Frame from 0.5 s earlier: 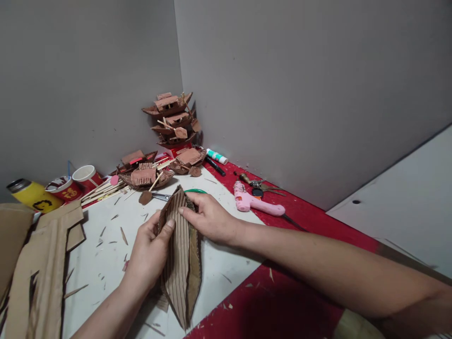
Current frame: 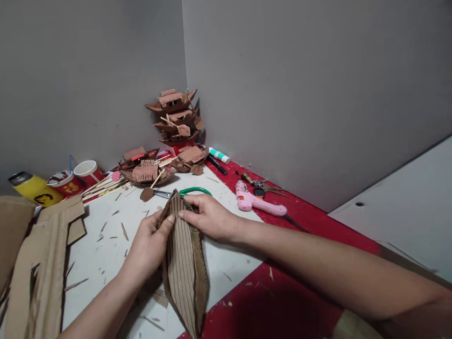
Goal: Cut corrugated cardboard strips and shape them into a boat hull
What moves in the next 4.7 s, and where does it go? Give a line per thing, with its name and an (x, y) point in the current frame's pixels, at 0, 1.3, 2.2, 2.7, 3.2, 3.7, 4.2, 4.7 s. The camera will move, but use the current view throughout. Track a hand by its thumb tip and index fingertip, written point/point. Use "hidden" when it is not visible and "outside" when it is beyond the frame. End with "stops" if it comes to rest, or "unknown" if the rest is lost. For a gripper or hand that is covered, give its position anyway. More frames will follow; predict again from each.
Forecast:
brown cardboard boat hull: (188, 266) (189, 268) (102, 206) (131, 227) (149, 234) (158, 239) (167, 246) (193, 272)
tapered corrugated cardboard strip: (182, 264) (183, 267) (105, 203) (130, 223) (146, 233) (155, 238) (162, 245) (187, 272)
scissors with green and orange handles: (185, 193) (185, 193) (185, 193) (187, 201) (204, 198) (200, 222) (204, 212) (201, 203)
left hand: (178, 214)/(183, 210) (182, 219)/(183, 210) (84, 187)/(80, 186) (110, 192)/(115, 194) (135, 199)/(136, 198) (143, 201)/(141, 191) (158, 205)/(155, 198) (193, 226)/(194, 222)
right hand: (180, 214)/(175, 217) (177, 216)/(168, 216) (171, 241)/(172, 237) (198, 212)/(197, 206) (203, 221)/(210, 216) (197, 243)/(213, 238) (201, 230)/(218, 227) (199, 225)/(208, 216)

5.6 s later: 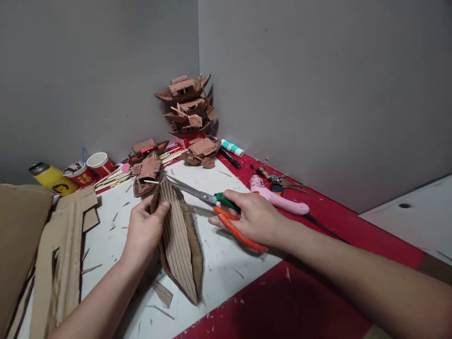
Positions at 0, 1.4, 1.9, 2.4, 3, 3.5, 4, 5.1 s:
brown cardboard boat hull: (180, 243) (177, 250) (203, 283) (203, 289) (202, 292) (205, 287) (244, 295) (244, 295)
tapered corrugated cardboard strip: (177, 240) (173, 248) (198, 282) (198, 289) (199, 290) (202, 284) (205, 273) (201, 271)
scissors with green and orange handles: (218, 204) (225, 196) (212, 198) (219, 200) (225, 210) (222, 209) (226, 206) (222, 217)
left hand: (174, 201)/(170, 198) (172, 205)/(165, 190) (200, 231)/(199, 210) (203, 237)/(202, 215) (205, 240)/(211, 215) (209, 237)/(216, 229) (183, 221)/(185, 215) (170, 211)/(170, 210)
right hand: (211, 220)/(229, 213) (222, 208)/(237, 202) (218, 215)/(216, 201) (217, 219)/(221, 208) (217, 226)/(225, 215) (215, 228)/(219, 216) (221, 228)/(239, 218) (214, 240)/(237, 224)

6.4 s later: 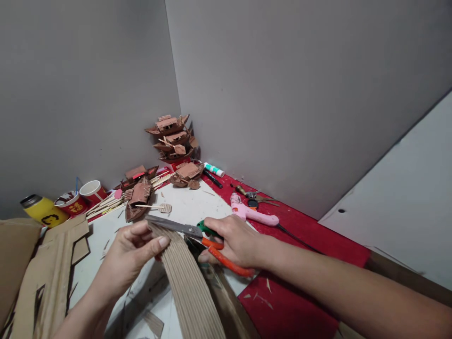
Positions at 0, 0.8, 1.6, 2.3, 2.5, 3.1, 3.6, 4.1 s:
tapered corrugated cardboard strip: (189, 290) (178, 311) (110, 244) (61, 231) (61, 226) (61, 219) (64, 221) (64, 222)
scissors with green and orange handles: (202, 234) (205, 207) (214, 209) (203, 235) stops
left hand: (171, 238)/(172, 231) (194, 268)/(204, 263) (170, 226)/(172, 234) (137, 219)/(139, 224) (137, 217)/(139, 223) (140, 218)/(138, 226) (140, 217)/(141, 224) (139, 218)/(140, 222)
right hand: (197, 260)/(217, 242) (197, 242)/(205, 233) (203, 228)/(213, 229) (201, 259)/(215, 253) (202, 262)/(215, 253) (201, 263)/(219, 255) (201, 260)/(219, 253) (202, 263)/(218, 251)

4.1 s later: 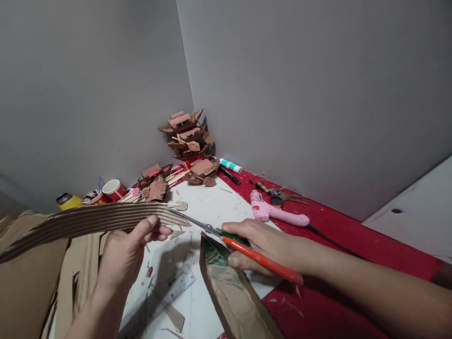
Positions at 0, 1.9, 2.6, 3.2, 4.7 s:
brown cardboard boat hull: (233, 296) (233, 296) (233, 296) (233, 296) (241, 316)
tapered corrugated cardboard strip: (92, 219) (107, 219) (126, 220) (121, 237) (230, 297)
scissors with green and orange handles: (220, 234) (222, 235) (218, 221) (213, 217) (205, 215)
left hand: (157, 216)/(159, 220) (164, 221)/(164, 234) (178, 226)/(181, 239) (184, 224)/(193, 238) (208, 250)/(208, 254)
right hand: (223, 263)/(239, 251) (225, 268)/(238, 253) (214, 242)/(234, 238) (226, 225)/(228, 221) (213, 237)/(215, 237)

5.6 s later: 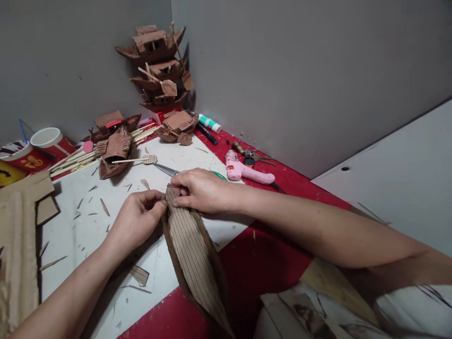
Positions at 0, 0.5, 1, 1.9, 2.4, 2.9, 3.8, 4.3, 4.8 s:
brown cardboard boat hull: (195, 262) (197, 258) (184, 250) (187, 219) (185, 216) (185, 215) (178, 244) (180, 256) (181, 258)
tapered corrugated cardboard strip: (191, 252) (195, 249) (182, 249) (186, 214) (185, 215) (185, 213) (179, 241) (178, 252) (180, 254)
left hand: (169, 204)/(175, 205) (171, 202)/(172, 203) (177, 199)/(174, 197) (187, 255)/(191, 263) (187, 292)/(195, 268) (189, 286)/(197, 263) (177, 307)/(185, 296) (184, 313)/(189, 304) (185, 313)/(194, 307)
right hand: (178, 201)/(182, 198) (176, 201)/(173, 194) (171, 195)/(172, 192) (183, 178)/(179, 177) (183, 178)/(181, 177) (185, 179)/(181, 178) (182, 199)/(172, 197) (179, 207)/(179, 207) (181, 202)/(180, 207)

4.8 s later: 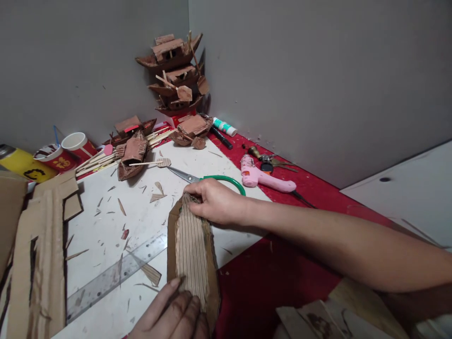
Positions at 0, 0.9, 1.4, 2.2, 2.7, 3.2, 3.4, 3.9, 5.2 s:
brown cardboard boat hull: (193, 262) (187, 224) (188, 232) (191, 270) (175, 243) (165, 234) (167, 232) (166, 234) (157, 263)
tapered corrugated cardboard strip: (192, 258) (183, 220) (184, 228) (188, 271) (174, 239) (165, 230) (167, 229) (165, 230) (149, 263)
scissors with green and orange handles: (199, 182) (199, 182) (199, 182) (199, 182) (194, 185) (198, 186) (198, 185) (199, 186) (254, 180)
left hand: (197, 318)/(205, 314) (145, 303)/(160, 274) (184, 274)/(178, 236) (186, 221)/(180, 195) (163, 203)/(162, 197) (152, 202)/(151, 194) (152, 202)/(151, 194) (152, 202)/(151, 197) (164, 214)/(165, 206)
right hand: (194, 206)/(193, 211) (195, 184)/(187, 174) (194, 188)/(184, 180) (190, 216)/(180, 213) (195, 201)/(195, 198) (207, 206)/(209, 202) (210, 204)/(211, 203) (217, 200)/(210, 194) (251, 205)/(269, 195)

